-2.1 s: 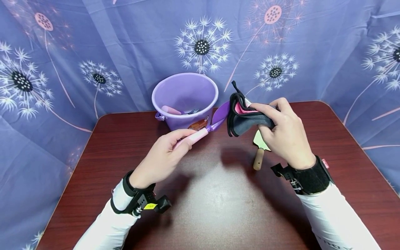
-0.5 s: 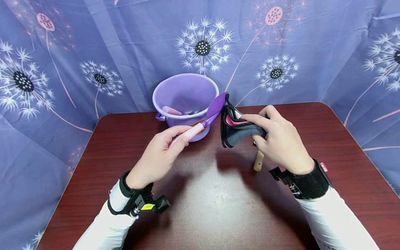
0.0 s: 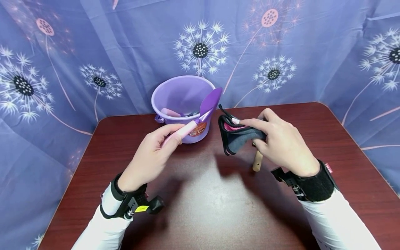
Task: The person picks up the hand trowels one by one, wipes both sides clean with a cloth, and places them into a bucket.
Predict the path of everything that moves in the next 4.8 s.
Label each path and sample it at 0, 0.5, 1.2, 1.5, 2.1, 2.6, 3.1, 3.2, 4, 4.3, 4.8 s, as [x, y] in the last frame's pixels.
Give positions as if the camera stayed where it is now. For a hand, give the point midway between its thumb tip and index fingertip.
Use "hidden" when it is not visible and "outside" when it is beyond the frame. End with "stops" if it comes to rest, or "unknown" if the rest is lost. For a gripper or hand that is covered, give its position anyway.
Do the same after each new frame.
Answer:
purple trowel with pink handle: [198, 121] [186, 108] [173, 93] [176, 97] [179, 106] [179, 112] [179, 114] [179, 114] [176, 108] stops
folded gray and pink cloth: [239, 134] [239, 138] [240, 139] [240, 139] [240, 140] [240, 141] [241, 139] [241, 139] [249, 119] [252, 114] [253, 113]
left hand: [191, 130] [181, 115] [167, 97] [168, 97] [175, 103] [174, 109] [176, 110] [175, 107] [202, 108] [223, 133] [248, 147]
right hand: [251, 131] [251, 134] [251, 135] [251, 135] [251, 136] [252, 136] [252, 135] [253, 135] [263, 119] [265, 115] [267, 114]

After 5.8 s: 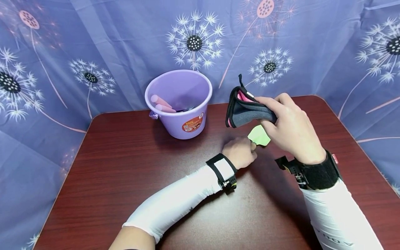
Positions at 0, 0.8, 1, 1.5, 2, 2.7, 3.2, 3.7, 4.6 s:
green trowel with wooden handle: [255, 142] [247, 136] [242, 134] [234, 135] [204, 126] [196, 131] [195, 125] [195, 120] [194, 118]
folded gray and pink cloth: [248, 109] [248, 109] [248, 110] [246, 112] [238, 120] [230, 125] [238, 118] [247, 112] [241, 112]
left hand: [253, 153] [239, 138] [236, 136] [220, 138] [197, 134] [191, 137] [187, 132] [186, 128] [190, 127]
right hand: [262, 110] [261, 109] [261, 109] [260, 111] [255, 115] [239, 119] [253, 114] [261, 108] [252, 111]

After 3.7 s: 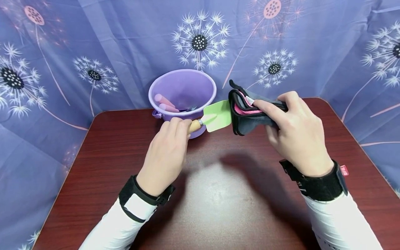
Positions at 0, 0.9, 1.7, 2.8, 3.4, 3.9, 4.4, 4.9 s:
folded gray and pink cloth: [253, 113] [247, 113] [245, 113] [233, 128] [230, 132] [229, 134] [228, 135] [237, 128]
left hand: [191, 128] [195, 127] [191, 128] [199, 132] [195, 129] [191, 124] stops
right hand: [267, 109] [258, 112] [257, 112] [241, 126] [239, 130] [238, 133] [238, 134] [248, 127]

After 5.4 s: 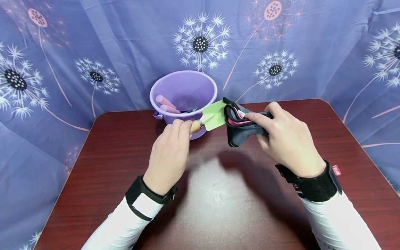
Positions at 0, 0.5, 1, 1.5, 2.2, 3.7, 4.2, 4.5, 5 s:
folded gray and pink cloth: [244, 124] [246, 125] [241, 129] [235, 133] [230, 138] [248, 122] [247, 123] [244, 126] [237, 134]
left hand: [192, 127] [193, 128] [197, 132] [199, 133] [198, 133] [192, 127] stops
right hand: [257, 123] [257, 125] [252, 128] [244, 130] [241, 134] [260, 121] [259, 122] [255, 125] [245, 131]

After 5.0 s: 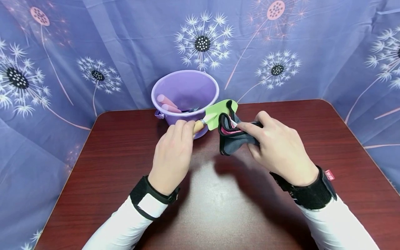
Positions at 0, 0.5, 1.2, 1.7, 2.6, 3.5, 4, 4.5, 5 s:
green trowel with wooden handle: [208, 120] [210, 121] [211, 126] [214, 130] [211, 125] [211, 125] [216, 127] [217, 132] [217, 132]
folded gray and pink cloth: [239, 134] [232, 141] [234, 137] [242, 127] [262, 114] [270, 108] [267, 108] [255, 115] [243, 124]
left hand: [194, 127] [196, 128] [199, 133] [200, 135] [196, 133] [200, 135] [205, 138] [205, 144] [205, 144]
right hand: [247, 131] [240, 140] [246, 133] [255, 124] [275, 110] [286, 105] [283, 105] [272, 112] [257, 119]

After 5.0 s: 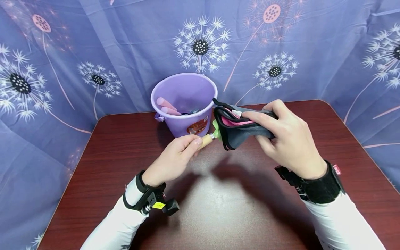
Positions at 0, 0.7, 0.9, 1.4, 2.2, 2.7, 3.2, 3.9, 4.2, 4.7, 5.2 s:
green trowel with wooden handle: [216, 133] [214, 133] [214, 133] [214, 132] [212, 128] [210, 126] [210, 126] [208, 125] [207, 122] [207, 123] [210, 124]
folded gray and pink cloth: [241, 125] [237, 130] [243, 125] [254, 117] [256, 114] [246, 121] [238, 127] [232, 133] [233, 132] [247, 120] [253, 117]
left hand: [204, 146] [208, 143] [208, 143] [208, 144] [203, 141] [203, 140] stops
right hand: [254, 120] [252, 125] [258, 122] [268, 114] [269, 112] [258, 119] [251, 124] [244, 129] [245, 128] [259, 118] [265, 114]

